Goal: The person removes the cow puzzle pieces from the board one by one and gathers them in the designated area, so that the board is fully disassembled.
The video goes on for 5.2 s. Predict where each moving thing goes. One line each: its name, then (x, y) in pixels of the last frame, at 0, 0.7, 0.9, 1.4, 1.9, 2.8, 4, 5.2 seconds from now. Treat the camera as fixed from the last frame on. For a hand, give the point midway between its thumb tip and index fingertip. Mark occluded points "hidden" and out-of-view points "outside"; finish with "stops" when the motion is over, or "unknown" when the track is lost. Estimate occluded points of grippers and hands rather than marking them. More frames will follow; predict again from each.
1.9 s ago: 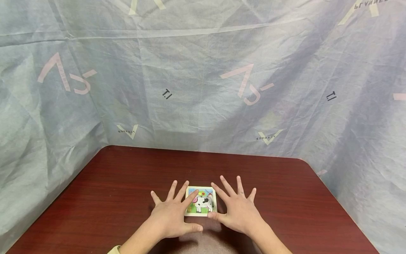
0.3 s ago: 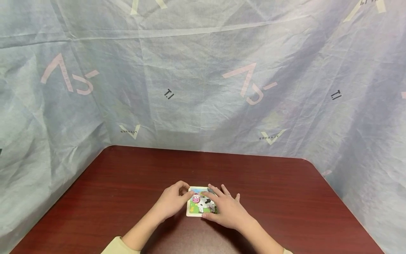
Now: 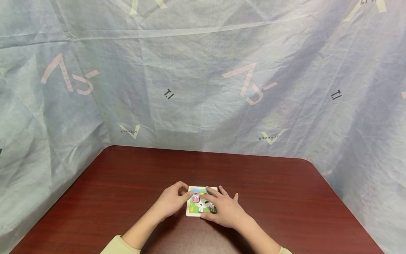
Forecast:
blue corner puzzle piece with top of cow head: (195, 192) (195, 192) (195, 192) (197, 192) (197, 192) (196, 192) (181, 192) (158, 191)
left hand: (193, 192) (193, 191) (194, 191) (195, 192) (195, 193) (195, 191) (180, 189) (157, 189)

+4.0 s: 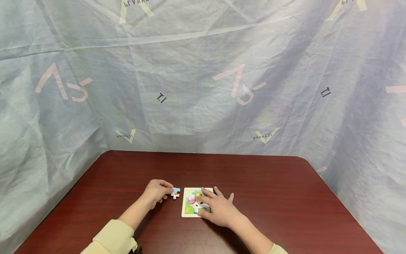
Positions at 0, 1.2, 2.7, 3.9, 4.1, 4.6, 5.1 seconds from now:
blue corner puzzle piece with top of cow head: (176, 193) (153, 193) (146, 194) stops
left hand: (175, 190) (152, 191) (144, 190) (145, 191) (146, 190) (164, 189) (183, 192)
right hand: (198, 205) (198, 205) (199, 206) (204, 208) stops

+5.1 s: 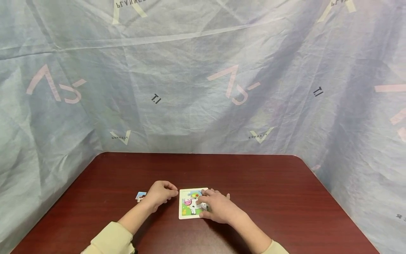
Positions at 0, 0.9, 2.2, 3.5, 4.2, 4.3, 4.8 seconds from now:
left hand: (179, 192) (192, 196) stops

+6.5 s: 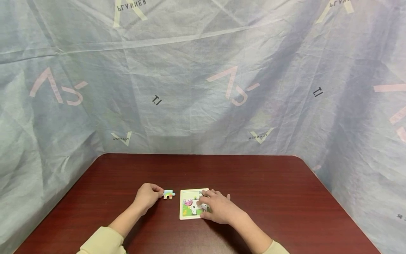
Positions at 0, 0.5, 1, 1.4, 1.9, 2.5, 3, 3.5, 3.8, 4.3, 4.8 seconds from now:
blue and yellow sunflower puzzle piece: (168, 194) (161, 194) stops
left hand: (164, 194) (157, 193) (155, 194) (155, 192) (159, 192) (176, 195) (186, 195) (195, 195) (198, 195) stops

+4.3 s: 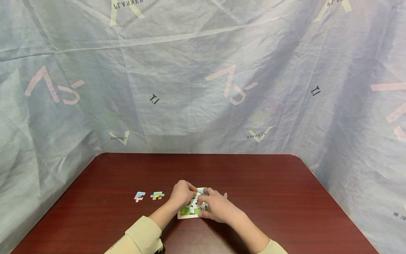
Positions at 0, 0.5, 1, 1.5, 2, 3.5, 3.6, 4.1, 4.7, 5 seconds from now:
blue corner puzzle piece with red roof: (200, 193) (200, 193) (201, 192) (202, 192) (201, 192) (169, 195) (167, 196) (154, 200) (143, 203) (137, 205)
left hand: (198, 194) (198, 194) (200, 191) (201, 191) (200, 190) (168, 193) (166, 194) (153, 198) (141, 201) (135, 204)

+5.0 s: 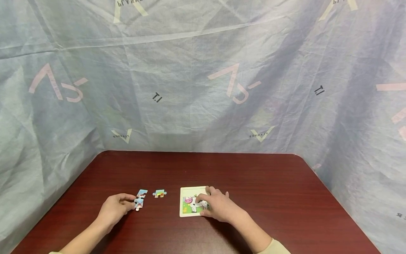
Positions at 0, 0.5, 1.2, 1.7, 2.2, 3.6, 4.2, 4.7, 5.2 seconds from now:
blue corner puzzle piece with red roof: (139, 203) (139, 205) (167, 202) (173, 199) stops
pink cow snout puzzle piece: (187, 200) (187, 200) (187, 200) (187, 200) (187, 200) (188, 200) (187, 198) (177, 199) (162, 201)
left hand: (137, 202) (138, 204) (165, 200) (172, 196) (183, 199) (187, 198) (186, 197) (177, 197) (160, 199)

